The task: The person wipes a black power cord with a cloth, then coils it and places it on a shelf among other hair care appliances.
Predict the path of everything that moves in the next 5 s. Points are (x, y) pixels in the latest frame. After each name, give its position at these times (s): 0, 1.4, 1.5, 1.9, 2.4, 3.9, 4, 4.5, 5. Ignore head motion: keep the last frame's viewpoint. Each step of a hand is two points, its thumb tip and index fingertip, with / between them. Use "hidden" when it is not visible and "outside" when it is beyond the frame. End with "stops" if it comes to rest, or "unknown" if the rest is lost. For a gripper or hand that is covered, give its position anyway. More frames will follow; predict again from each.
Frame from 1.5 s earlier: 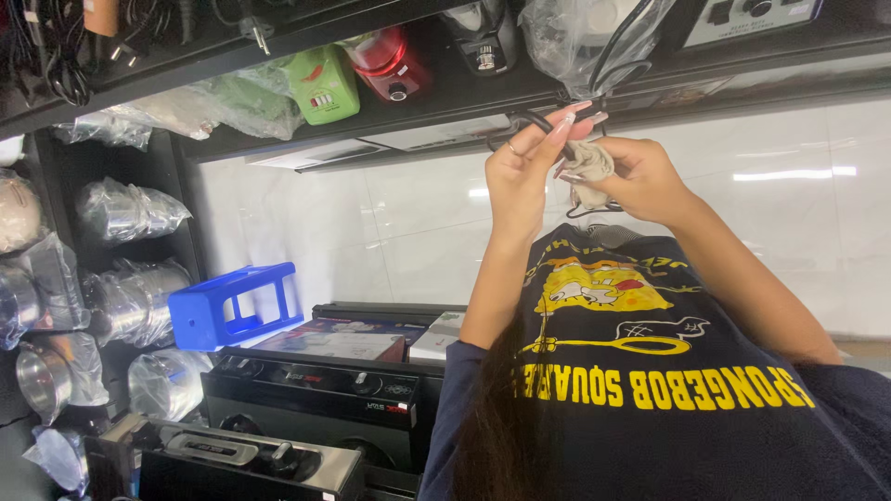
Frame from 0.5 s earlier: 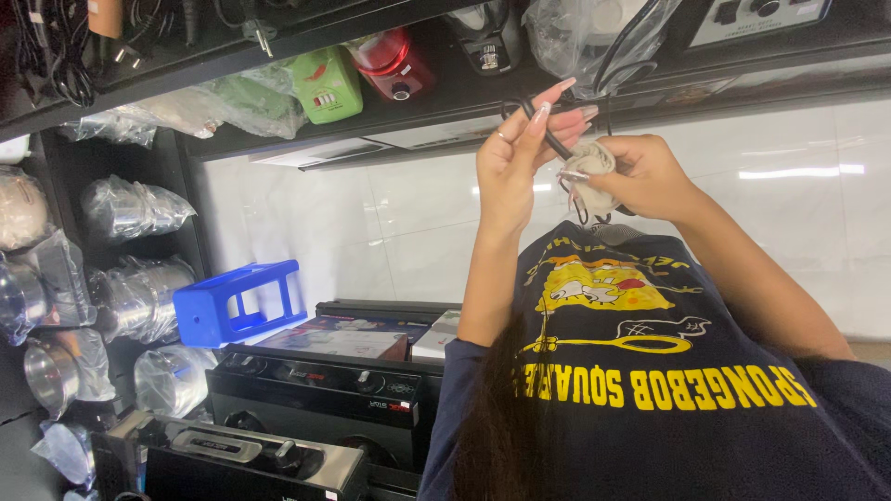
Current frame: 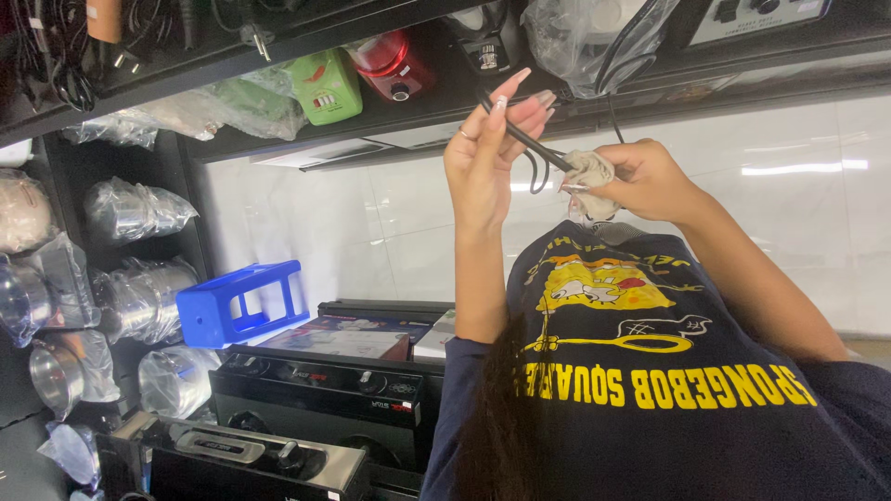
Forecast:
black power cord: (540, 149) (551, 137) (553, 135) (571, 135) (591, 137) (537, 149) (534, 150) (543, 124) (554, 122)
beige cloth: (590, 182) (607, 161) (610, 156) (629, 143) (628, 146) (602, 188) (604, 188) (633, 165) (614, 156)
left hand: (496, 109)/(513, 79) (492, 108)/(507, 84) (504, 112)/(528, 92) (554, 137)/(546, 122) (583, 137)/(575, 118) (479, 108)/(493, 102) (469, 111)/(485, 102) (482, 120)/(468, 101) (560, 146)/(578, 142)
right hand: (586, 190)/(571, 176) (596, 175)/(583, 159) (601, 165)/(588, 152) (623, 146)/(609, 133) (621, 150)/(607, 140) (600, 197)/(591, 183) (605, 200)/(592, 183) (630, 175)/(612, 161) (608, 160)/(591, 149)

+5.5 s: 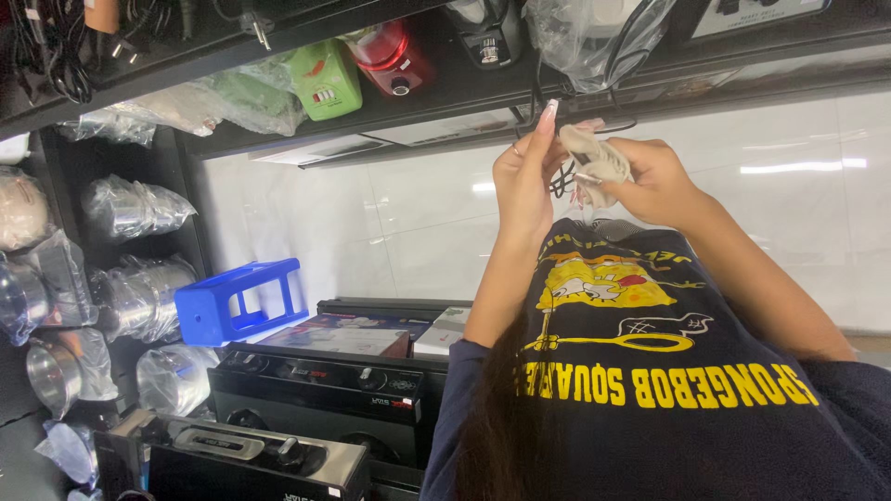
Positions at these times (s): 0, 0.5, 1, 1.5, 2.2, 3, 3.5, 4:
black power cord: (546, 125) (557, 157) (574, 133) (551, 157) (541, 136) (546, 132) (546, 145) (544, 136)
beige cloth: (596, 163) (588, 195) (610, 163) (588, 191) (587, 188) (596, 186) (598, 183) (592, 176)
left hand: (547, 123)/(574, 134) (537, 132)/(558, 127) (589, 156)/(591, 148) (523, 129)/(536, 116) (559, 144)/(563, 117) (562, 141)/(562, 108) (526, 128)/(529, 96) (562, 150)/(573, 161)
right hand: (595, 183)/(585, 165) (587, 202)/(579, 188) (596, 171)/(595, 160) (579, 199)/(582, 195) (579, 196)/(569, 180) (588, 192)/(579, 184) (588, 199)/(580, 192) (586, 197)/(577, 174)

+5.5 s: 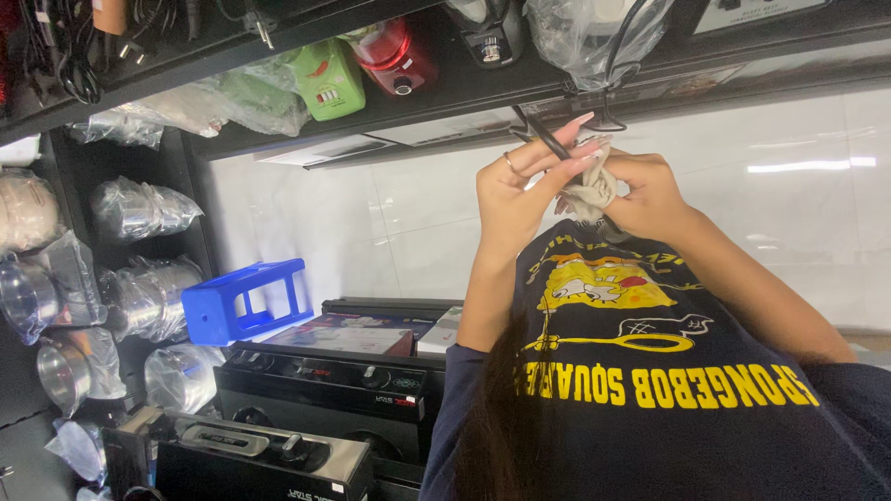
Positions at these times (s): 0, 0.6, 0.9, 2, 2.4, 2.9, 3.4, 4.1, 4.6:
black power cord: (551, 142) (531, 157) (547, 155) (540, 145) (541, 128) (570, 143) (557, 150) (561, 154) (536, 152)
beige cloth: (590, 184) (588, 189) (594, 179) (601, 179) (600, 167) (599, 161) (595, 173) (597, 180) (594, 184)
left hand: (576, 167)/(575, 127) (467, 105)/(480, 80) (541, 132)/(503, 82) (516, 123)/(472, 81) (565, 137)/(566, 117) (558, 131)/(582, 121) (535, 125)/(568, 120) (544, 126)/(569, 123) (503, 121)/(497, 87)
right hand: (579, 192)/(575, 176) (581, 200)/(575, 195) (587, 190)/(577, 186) (596, 189)/(583, 187) (594, 184)/(581, 172) (594, 182)/(584, 175) (589, 193)/(580, 182) (583, 194)/(577, 194) (590, 197)/(577, 189)

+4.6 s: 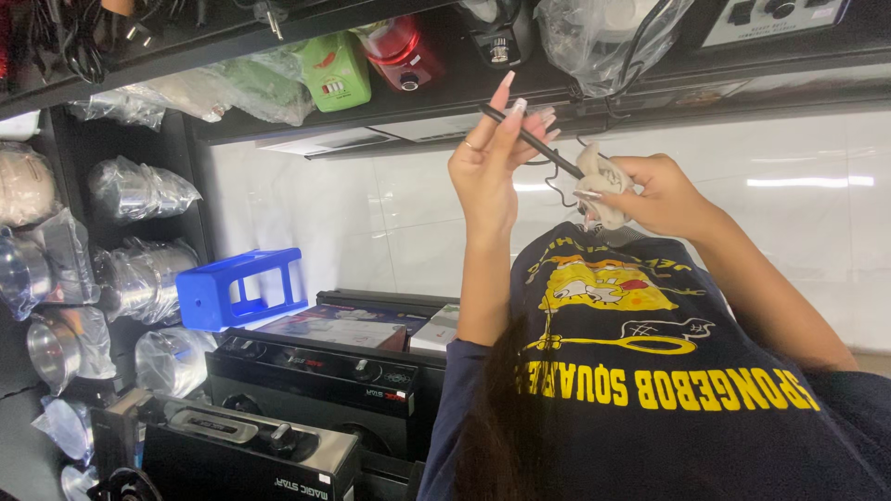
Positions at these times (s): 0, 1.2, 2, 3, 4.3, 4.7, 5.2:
black power cord: (546, 152) (543, 148) (588, 152) (587, 146) (597, 174) (648, 106) (630, 87)
beige cloth: (601, 186) (609, 168) (671, 120) (622, 158) (632, 127) (652, 147) (680, 114)
left hand: (515, 119)/(510, 85) (499, 119)/(482, 88) (574, 149)/(563, 139) (571, 146)/(563, 126) (568, 147)/(593, 141) (576, 123)/(572, 82) (610, 105)/(639, 88)
right hand: (597, 200)/(584, 191) (597, 187)/(594, 171) (657, 128)/(648, 117) (601, 176)/(610, 171) (619, 132)/(617, 125) (643, 166)/(631, 150) (663, 124)/(653, 106)

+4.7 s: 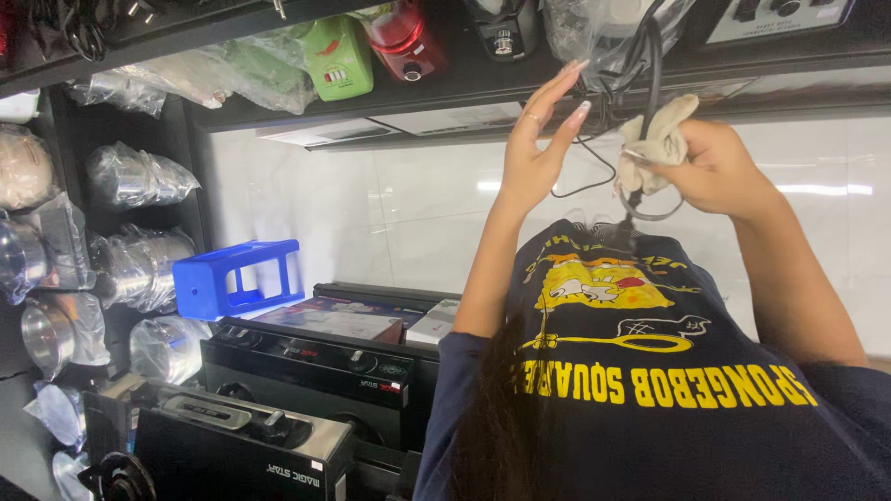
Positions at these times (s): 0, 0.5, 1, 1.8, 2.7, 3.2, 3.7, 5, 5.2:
black power cord: (651, 104) (634, 84) (629, 145) (457, 121) (598, 145) (541, 137) (601, 134) (420, 138) (525, 113)
beige cloth: (654, 145) (683, 112) (681, 78) (598, 158) (654, 124) (682, 109) (690, 79) (594, 212) (613, 202)
left hand: (579, 119)/(576, 78) (614, 102)/(643, 86) (646, 132)/(659, 100) (418, 80)/(445, 86) (629, 219)/(623, 174) (570, 156)/(577, 146) (648, 193)/(642, 158) (419, 117)/(439, 126) (554, 113)/(546, 96)
right hand: (645, 164)/(633, 148) (666, 122)/(657, 104) (684, 90)/(675, 74) (597, 162)/(582, 164) (639, 135)/(636, 120) (670, 131)/(657, 121) (674, 81)/(661, 42) (606, 218)/(611, 217) (639, 206)/(603, 184)

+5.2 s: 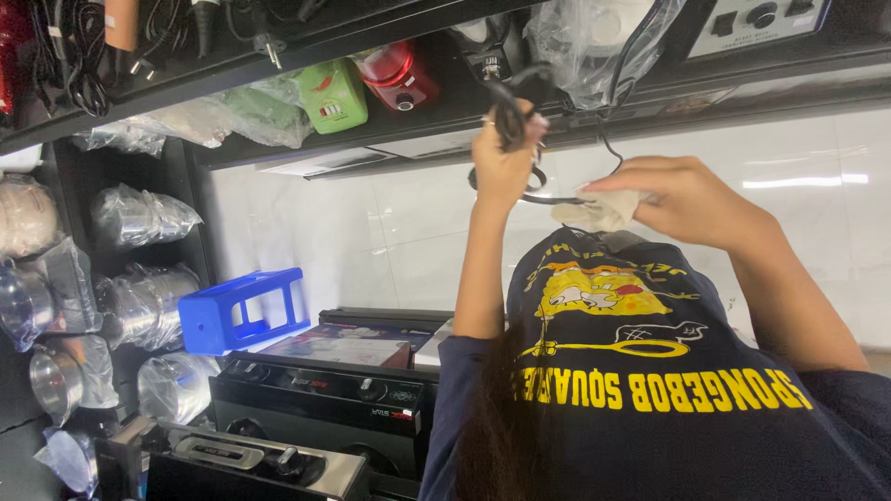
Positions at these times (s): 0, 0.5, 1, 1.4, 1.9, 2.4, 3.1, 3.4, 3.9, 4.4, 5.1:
black power cord: (510, 128) (591, 146) (548, 140) (598, 143) (594, 144) (495, 139) (508, 130) (475, 134) (490, 118) (482, 119) (520, 109)
beige cloth: (600, 209) (683, 112) (694, 137) (699, 102) (742, 114) (615, 195) (584, 184) (600, 189) (629, 192) (614, 195) (689, 165)
left hand: (537, 126)/(529, 110) (623, 183)/(609, 185) (562, 133)/(566, 156) (641, 189)/(640, 161) (629, 165)/(620, 142) (496, 118)/(529, 137) (491, 110)/(517, 121) (485, 106)/(489, 107) (526, 97)/(519, 102) (521, 103)/(515, 114) (541, 115)/(530, 110)
right hand: (626, 211)/(589, 192) (656, 111)/(654, 106) (662, 129)/(678, 123) (669, 84)/(692, 85) (718, 81)/(720, 80) (600, 184)/(585, 178) (573, 189)/(556, 162) (585, 191)/(567, 183) (631, 184)/(614, 181) (606, 196)/(616, 190) (667, 179)/(654, 145)

